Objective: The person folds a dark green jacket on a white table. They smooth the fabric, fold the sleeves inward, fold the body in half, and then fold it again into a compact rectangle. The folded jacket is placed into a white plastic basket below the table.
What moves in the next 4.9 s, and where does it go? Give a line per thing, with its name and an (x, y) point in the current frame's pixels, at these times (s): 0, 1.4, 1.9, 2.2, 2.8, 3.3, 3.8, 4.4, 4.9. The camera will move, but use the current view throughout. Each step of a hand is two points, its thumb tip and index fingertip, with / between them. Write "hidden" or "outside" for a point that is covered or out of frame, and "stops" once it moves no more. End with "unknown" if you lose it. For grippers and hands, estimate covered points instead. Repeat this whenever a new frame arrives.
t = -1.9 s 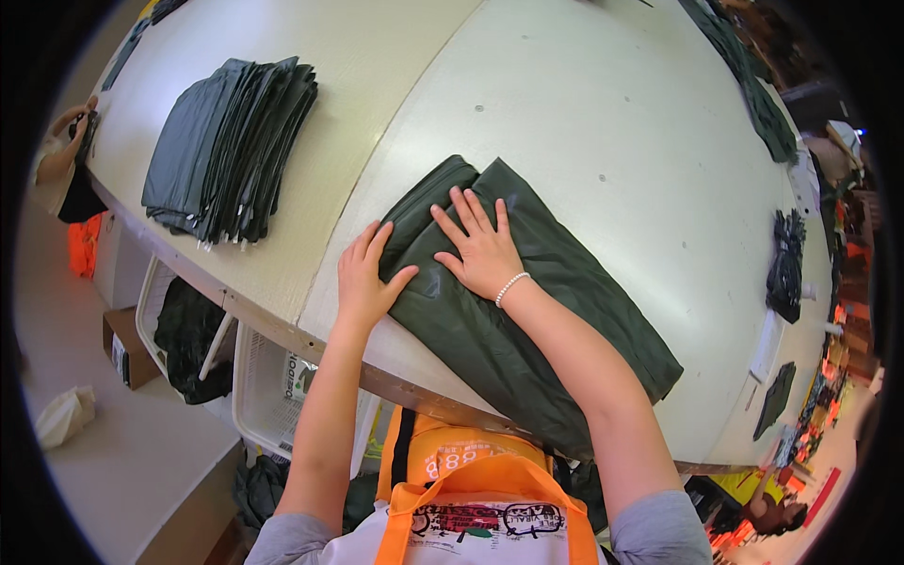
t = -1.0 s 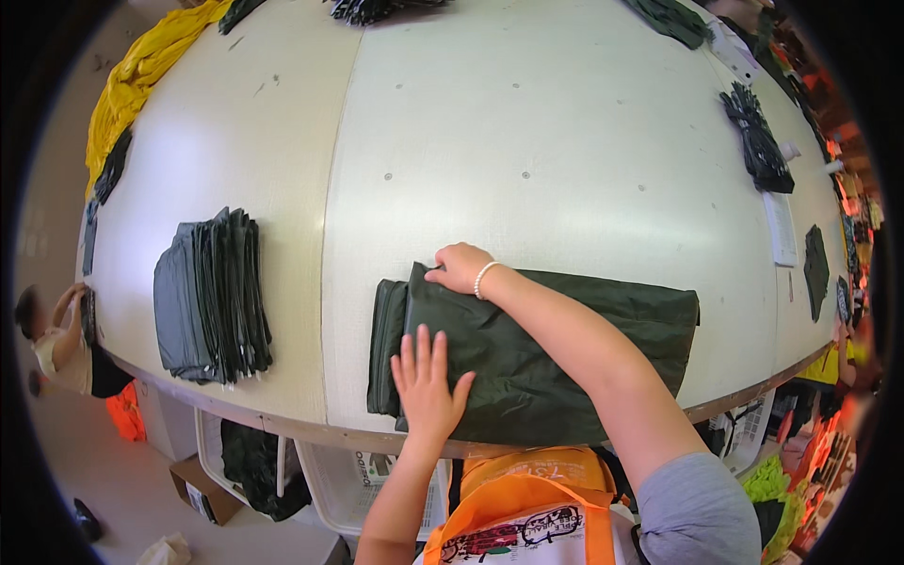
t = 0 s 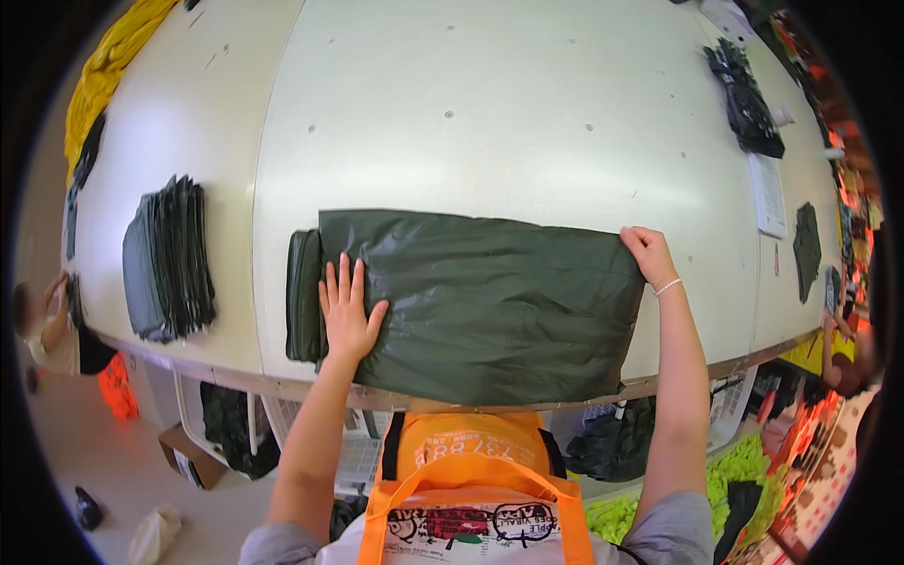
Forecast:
dark green folded jacket: (473, 304) (466, 293) (487, 302) (480, 294) (486, 300) (484, 290) (513, 280) (501, 298) (507, 295)
left hand: (384, 301)/(357, 261) (508, 304)/(485, 262) (505, 308)/(515, 284) (487, 308)/(501, 285) (393, 343)/(428, 348) (400, 228)/(397, 230) (413, 370)/(412, 367) (435, 288)/(403, 276) (457, 307)/(415, 302)
right hand: (624, 229)/(626, 246) (611, 320)/(641, 283) (454, 230)/(477, 209) (552, 277)/(570, 247) (552, 302)/(575, 293) (527, 193)/(526, 192) (624, 327)/(625, 321) (563, 275)/(574, 270) (557, 291)/(600, 265)

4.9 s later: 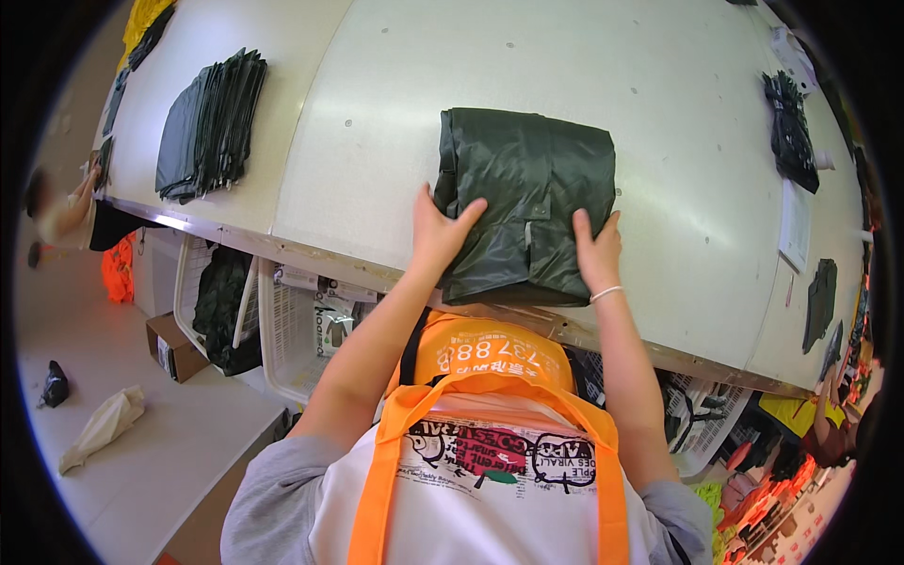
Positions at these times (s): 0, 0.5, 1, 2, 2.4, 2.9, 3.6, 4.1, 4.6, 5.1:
dark green folded jacket: (525, 206) (494, 242) (442, 153) (432, 118) (629, 271) (580, 300) (493, 242) (536, 251) (521, 298) (535, 260)
green pouch with printed white front: hidden hidden hidden (232, 109) (481, 171) (478, 162) (511, 144) (516, 157) (463, 175) (585, 149)
left hand: (476, 200)/(437, 192) (454, 297)/(414, 282) (423, 224)/(410, 212) (277, 137)/(271, 122) (484, 226)/(485, 207) (482, 214)/(476, 203) (417, 187)/(414, 154) (498, 282)/(479, 277) (542, 230)/(539, 225) (481, 223)/(488, 162)
right hand: (573, 215)/(619, 212) (530, 273)/(591, 239) (439, 198)/(451, 158) (441, 167)/(465, 128) (610, 303)/(641, 278) (563, 364)/(588, 317) (499, 283)/(514, 238) (518, 244)/(534, 223) (490, 273)/(498, 246) (563, 208)/(587, 189)

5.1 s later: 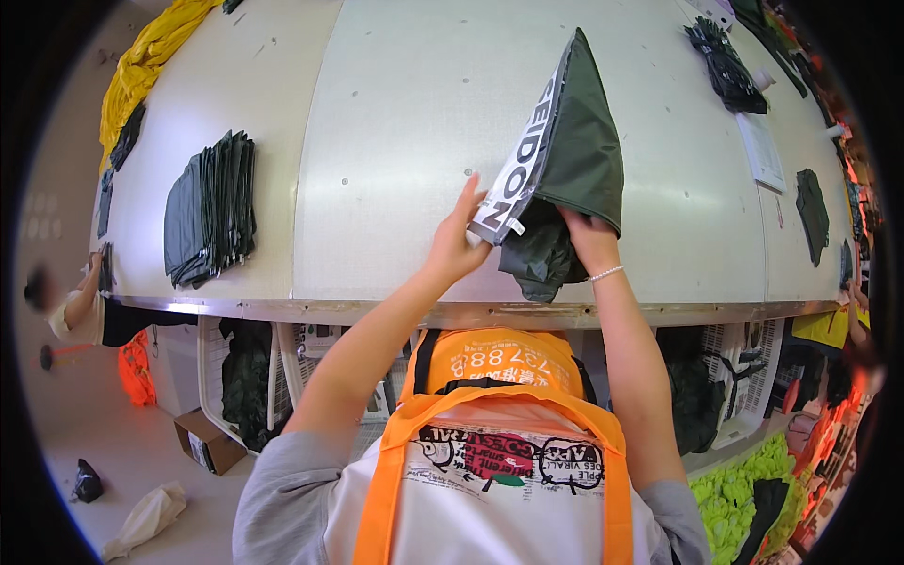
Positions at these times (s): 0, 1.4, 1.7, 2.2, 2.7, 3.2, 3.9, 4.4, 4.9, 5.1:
dark green folded jacket: (544, 254) (513, 243) (517, 237) (531, 189) (548, 192) (572, 183) (605, 187) (578, 247) (613, 222) (614, 219)
green pouch with printed white front: (558, 148) (531, 175) (535, 165) (529, 148) (538, 149) (562, 154) (569, 153) (554, 193) (567, 189) (565, 190)
left hand: (489, 234)/(481, 179) (523, 262)/(530, 252) (524, 258)/(532, 248) (519, 224)/(531, 218) (556, 237)/(594, 187) (572, 217)/(615, 188) (587, 205)/(623, 178) (579, 266)/(599, 250) (599, 239)/(624, 227) (597, 243)/(620, 229)
right hand: (555, 202)/(570, 180) (500, 174)/(510, 150) (513, 161)/(521, 138) (545, 272)/(537, 271) (550, 242)/(540, 233) (572, 246)/(565, 253) (575, 235)/(578, 228) (634, 275)/(631, 268) (548, 287)/(553, 289) (558, 297)/(561, 298)

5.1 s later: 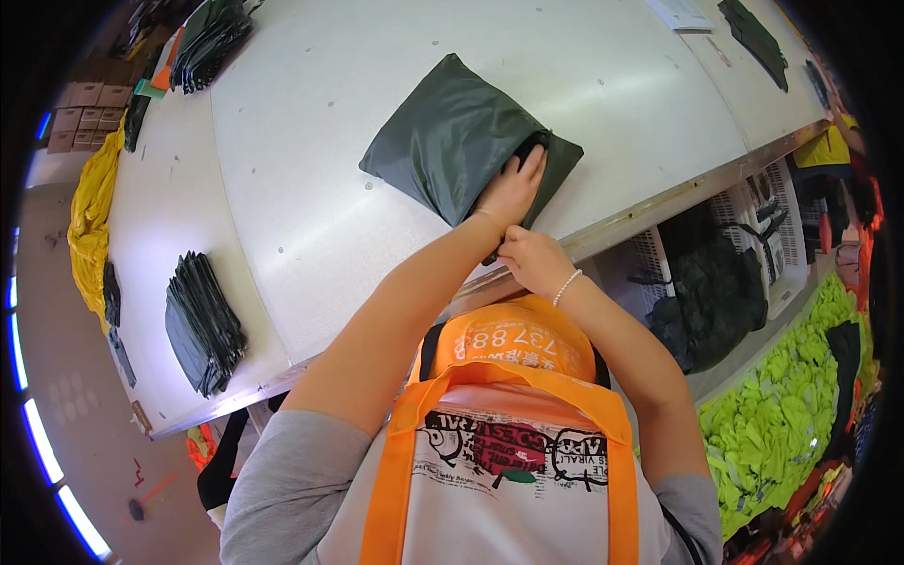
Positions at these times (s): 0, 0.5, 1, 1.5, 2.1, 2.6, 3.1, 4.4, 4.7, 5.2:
dark green folded jacket: (528, 150) (540, 178) (575, 175) (518, 166) (530, 169) (524, 157) hidden hidden hidden hidden
green pouch with printed white front: (466, 150) (481, 161) (503, 168) (456, 189) (466, 189) (463, 192) (463, 191) (432, 236) (432, 238) (423, 239)
left hand: (524, 182)/(540, 156) (524, 233)/(515, 197) (552, 243)/(552, 235) (550, 254)/(549, 221) (519, 169)/(513, 155) (512, 155)/(499, 153) (536, 192)/(531, 158) (472, 194)/(455, 155) (465, 212)/(459, 187) (442, 186)/(422, 163)
right hand: (503, 259)/(507, 258) (552, 238)/(552, 234) (564, 250)/(560, 252) (556, 241)/(558, 240) (561, 193)/(564, 183) (532, 170)/(545, 169) (567, 200)/(568, 179) (486, 164)/(487, 151) (477, 206)/(471, 186) (454, 199)/(453, 183)

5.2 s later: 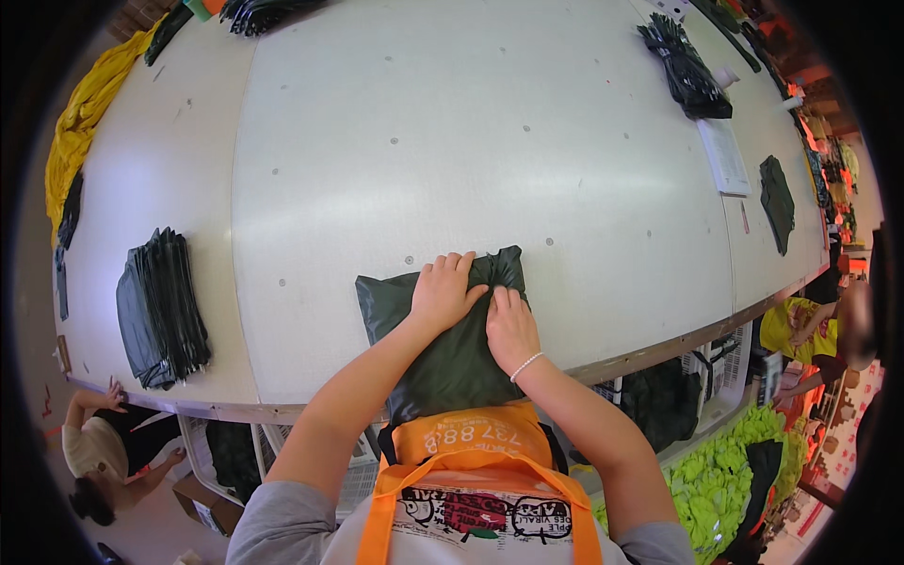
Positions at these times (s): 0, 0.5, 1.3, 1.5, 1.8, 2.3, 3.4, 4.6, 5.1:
green pouch with printed white front: (446, 333) (455, 337) (459, 330) (476, 330) (501, 309) (430, 431) hidden hidden hidden
dark green hooded jacket: hidden hidden hidden hidden hidden hidden (658, 430) (708, 374) (753, 444)
left hand: (481, 287)/(468, 253) (478, 252)/(472, 255) (477, 241)/(466, 245) (537, 273)/(524, 264) (465, 310)/(429, 277) (421, 465)/(378, 469) (502, 430)/(505, 420) (687, 333)/(711, 306) (671, 397)/(668, 381)
right hand: (491, 307)/(496, 291) (491, 251)/(490, 251) (522, 399)/(527, 398) (565, 377)/(556, 366) (558, 322)/(562, 312) (482, 417)/(477, 371) (573, 429)/(572, 427) (650, 365)/(648, 363) (731, 497)/(731, 488)

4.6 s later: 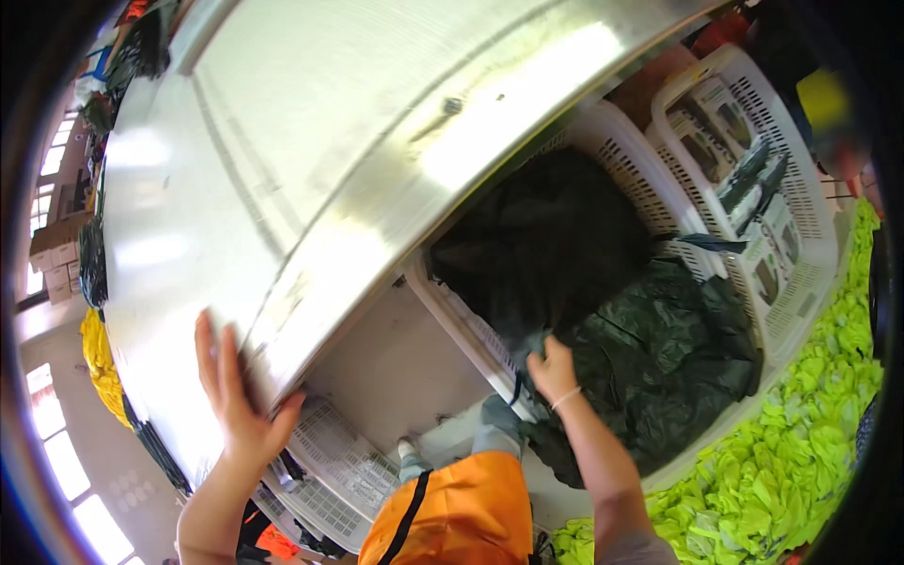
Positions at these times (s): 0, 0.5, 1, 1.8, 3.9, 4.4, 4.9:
dark green hooded jacket: (643, 364) hidden hidden outside outside (156, 552) (130, 431)
left hand: (279, 390)/(225, 324) (360, 509)/(371, 470) outside/(153, 512) unknown

